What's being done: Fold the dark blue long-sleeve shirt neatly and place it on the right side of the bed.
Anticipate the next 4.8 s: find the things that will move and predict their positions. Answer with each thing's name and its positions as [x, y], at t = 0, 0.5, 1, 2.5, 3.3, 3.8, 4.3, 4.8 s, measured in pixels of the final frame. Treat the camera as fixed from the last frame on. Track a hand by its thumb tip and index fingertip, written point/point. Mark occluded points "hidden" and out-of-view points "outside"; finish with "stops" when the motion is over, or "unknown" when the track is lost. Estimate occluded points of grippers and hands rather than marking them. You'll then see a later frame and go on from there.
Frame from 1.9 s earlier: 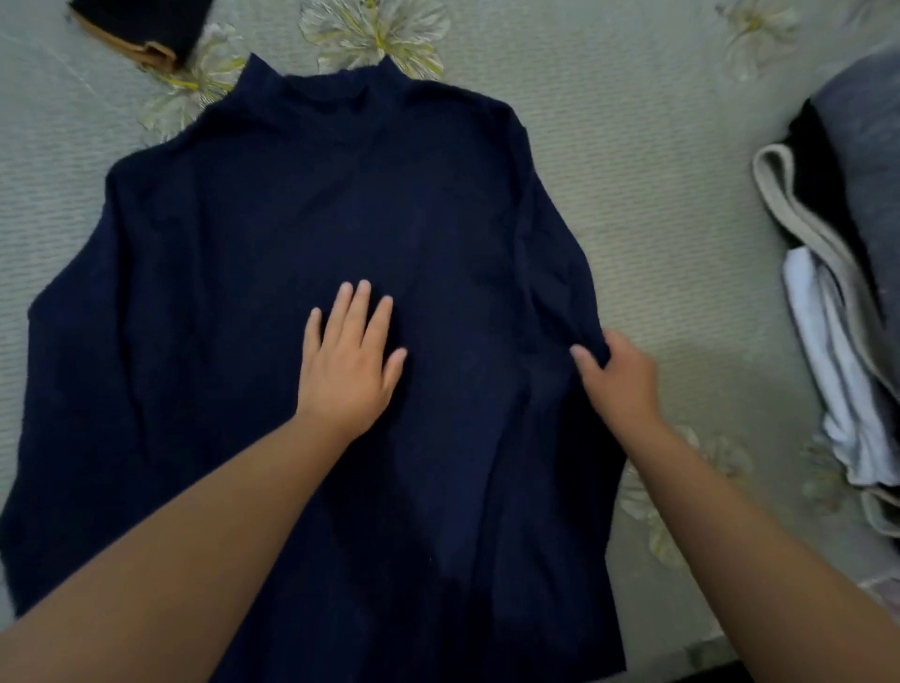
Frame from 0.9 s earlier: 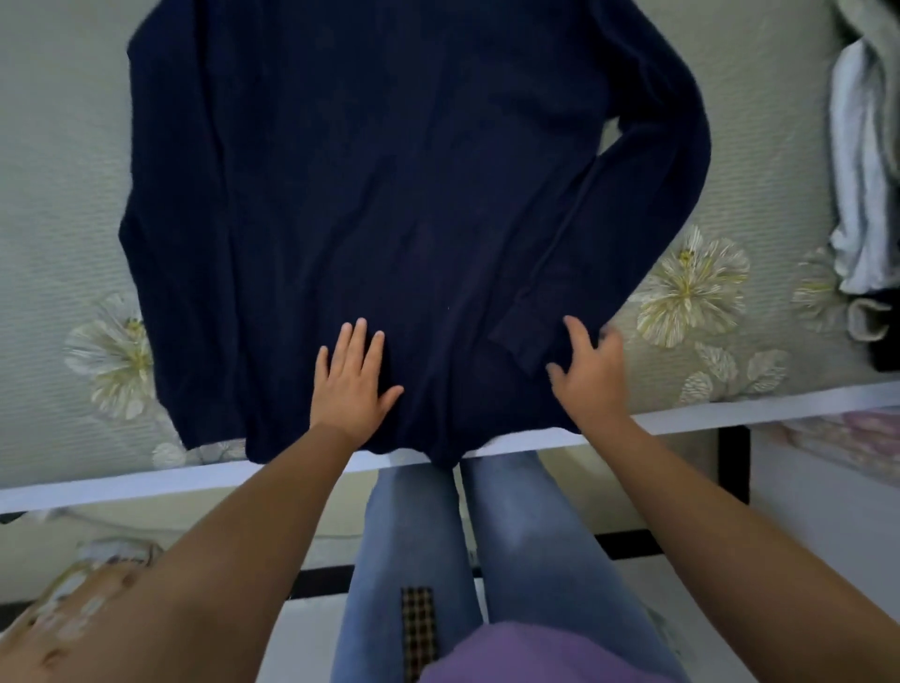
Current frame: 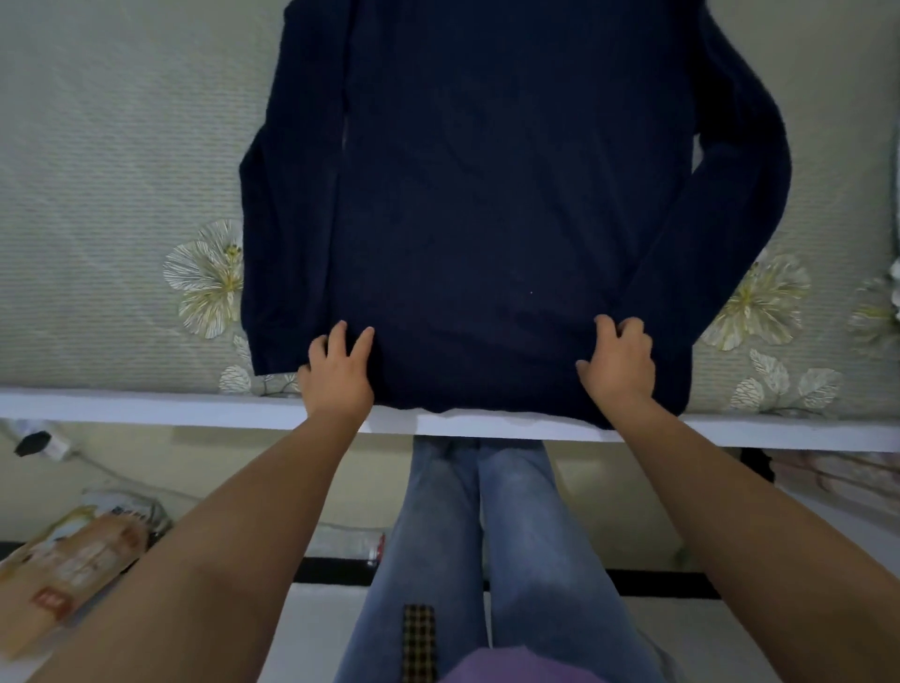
dark blue long-sleeve shirt: [513, 169] [492, 174] [485, 181] [510, 157] [512, 165] [517, 161] [511, 155] [489, 146]
left hand: [351, 371]/[362, 322] [354, 301]/[354, 276] [338, 220]/[326, 188] [426, 22]/[433, 38] [396, 11]/[374, 6] [337, 229]/[268, 207] [223, 258]/[237, 263] [157, 60]/[160, 57]
right hand: [580, 361]/[598, 323] [579, 111]/[562, 103] [517, 77]/[505, 84] outside [603, 72]/[618, 28] [531, 206]/[536, 164] [479, 265]/[491, 216] [462, 245]/[469, 207]

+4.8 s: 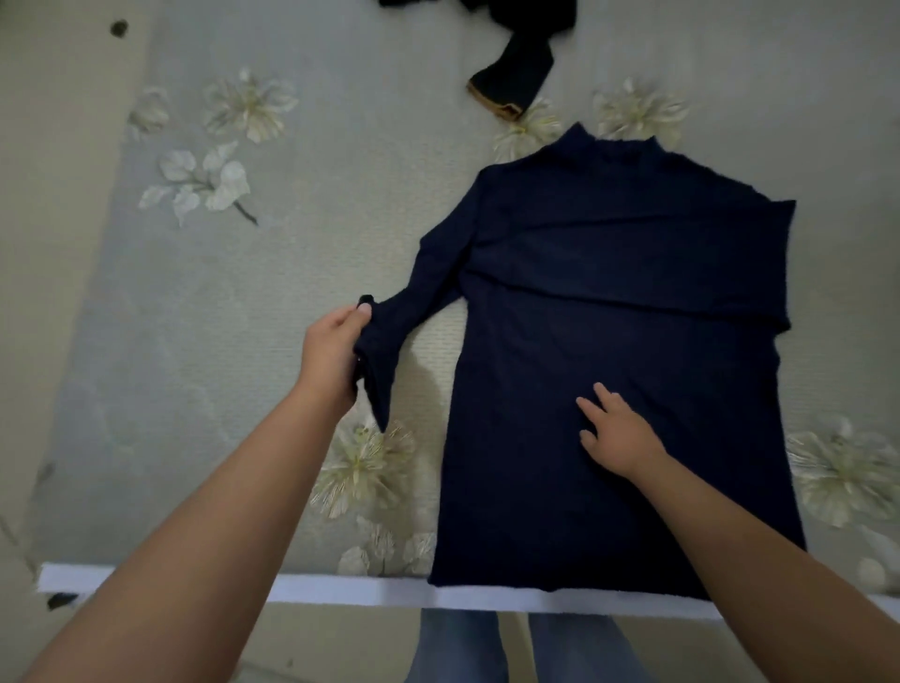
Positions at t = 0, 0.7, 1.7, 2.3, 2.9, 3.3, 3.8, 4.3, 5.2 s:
dark blue long-sleeve shirt: [619, 359] [620, 363] [622, 327] [602, 315] [595, 310] [589, 314] [587, 311] [575, 301] [586, 304]
left hand: [369, 308]/[380, 313] [630, 281]/[619, 255] [477, 317]/[482, 298] [475, 316]/[477, 300] [460, 303]/[464, 304] [462, 307]/[446, 285] [464, 312]/[445, 301] [464, 332]/[437, 288] [455, 306]/[439, 291]
right hand: [579, 427]/[578, 388] [758, 349]/[760, 335] [531, 206]/[520, 202] [520, 171]/[517, 160] [494, 221]/[501, 217] [497, 221]/[516, 212] [504, 231]/[522, 225] [517, 179]/[514, 164] [511, 265]/[509, 240]

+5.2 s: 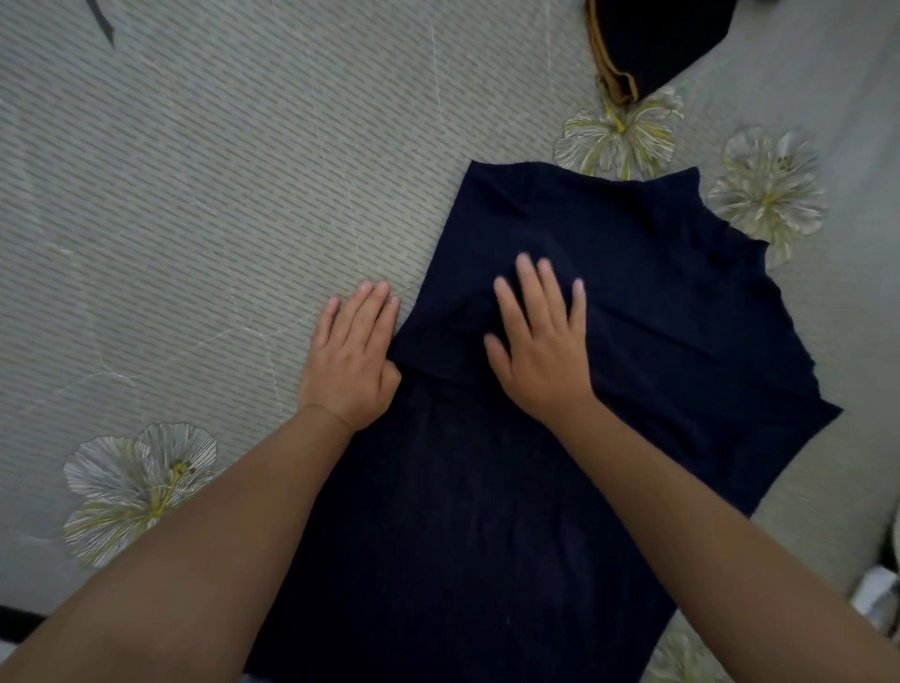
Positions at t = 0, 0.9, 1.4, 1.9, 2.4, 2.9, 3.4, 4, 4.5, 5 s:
dark blue long-sleeve shirt: [555, 437] [543, 454] [553, 446] [564, 450] [562, 460] [560, 484] [567, 483] [574, 492] [565, 603] outside
left hand: [388, 355]/[382, 307] [516, 405]/[527, 355] [510, 370]/[518, 319] [511, 369]/[519, 310] [447, 619]/[421, 535] outside/[405, 640] [415, 579]/[437, 539] [377, 624]/[415, 578] outside outside
right hand: [494, 330]/[510, 288] [748, 439]/[775, 415] [792, 436]/[784, 428] [679, 464]/[715, 431] outside/[514, 632] outside/[505, 669] [573, 640]/[591, 595] [532, 676]/[546, 619] outside outside

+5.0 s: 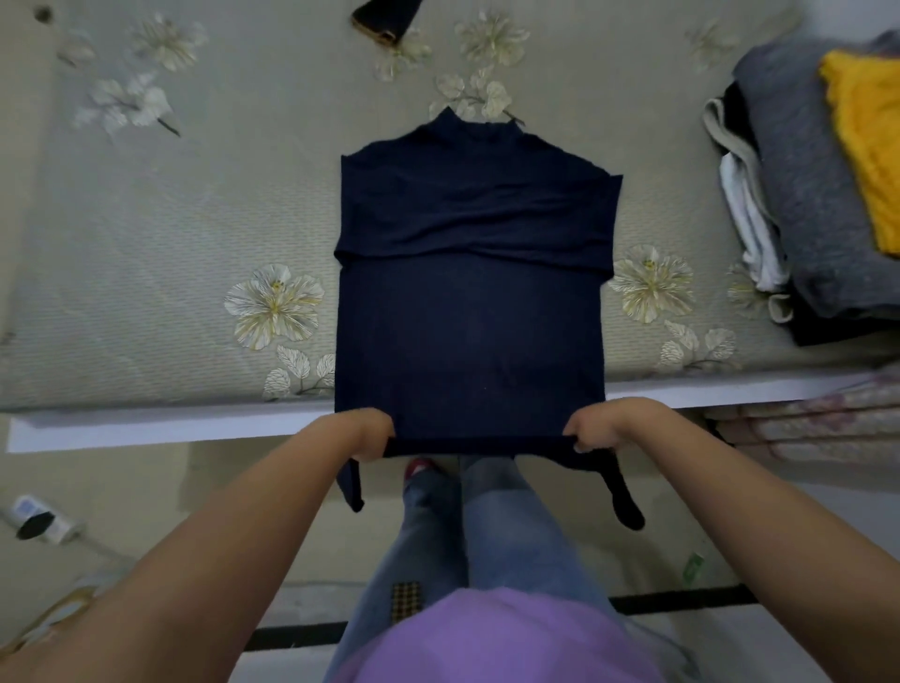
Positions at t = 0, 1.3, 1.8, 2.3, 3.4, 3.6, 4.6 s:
dark blue long-sleeve shirt: [475, 289] [481, 163] [480, 198] [480, 198] [488, 188] [488, 190] [523, 191]
left hand: [372, 444]/[374, 451] [354, 87]/[367, 83] [451, 176]/[439, 171] [454, 196]/[439, 189] [356, 259]/[341, 259] [328, 260]/[333, 272] [579, 176]/[608, 153]
right hand: [580, 449]/[567, 456] [602, 96]/[584, 91] [546, 168]/[556, 154] [593, 224]/[615, 216] [595, 263]/[615, 262] [598, 260]/[613, 268] [585, 266]/[590, 274]

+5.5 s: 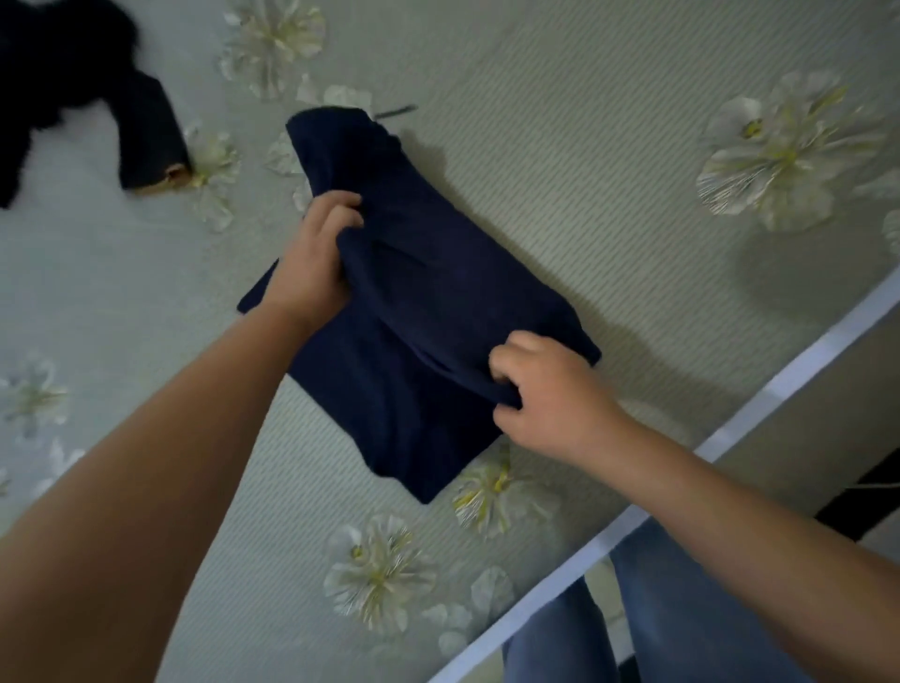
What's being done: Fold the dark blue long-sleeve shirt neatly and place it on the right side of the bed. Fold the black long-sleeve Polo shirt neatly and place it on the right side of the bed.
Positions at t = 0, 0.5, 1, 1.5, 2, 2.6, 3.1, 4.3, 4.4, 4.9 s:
dark blue long-sleeve shirt: [422, 303] [384, 334] [389, 320] [404, 308] [889, 60] hidden outside stops
black long-sleeve polo shirt: [56, 63] [56, 63] [56, 63] [56, 63] [56, 63] [56, 63] [56, 63] [56, 63] [56, 63] [33, 100]
left hand: [359, 261]/[359, 235] [268, 423]/[273, 374] [360, 425]/[339, 347] [344, 332]/[343, 265] outside unknown
right hand: [494, 405]/[505, 402] [392, 522]/[411, 463] [429, 448]/[409, 389] [508, 375]/[492, 295] outside unknown

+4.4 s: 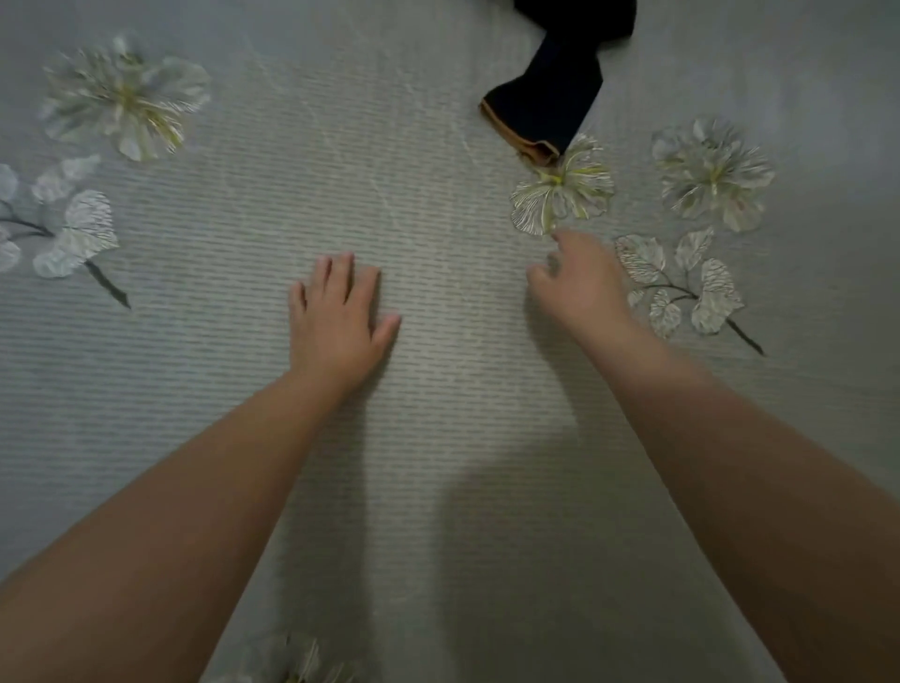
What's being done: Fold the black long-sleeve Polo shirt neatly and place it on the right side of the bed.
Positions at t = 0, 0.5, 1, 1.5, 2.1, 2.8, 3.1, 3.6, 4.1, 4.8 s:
black long-sleeve polo shirt: [562, 56] [569, 11] [496, 9] [555, 326] [588, 446] [672, 523] [671, 521] [783, 590] [731, 571] outside
left hand: [393, 310]/[368, 260] [396, 280]/[371, 262] [392, 280]/[377, 243] [515, 515]/[501, 470] [631, 654]/[596, 608] [670, 579]/[646, 522] [709, 471]/[689, 391] outside [814, 431]/[776, 415] outside
right hand: [539, 263]/[553, 235] [552, 157]/[544, 145] [541, 343]/[550, 326] outside [694, 649]/[675, 590] outside/[840, 656] [819, 657]/[825, 669] outside [895, 665]/[884, 650] outside

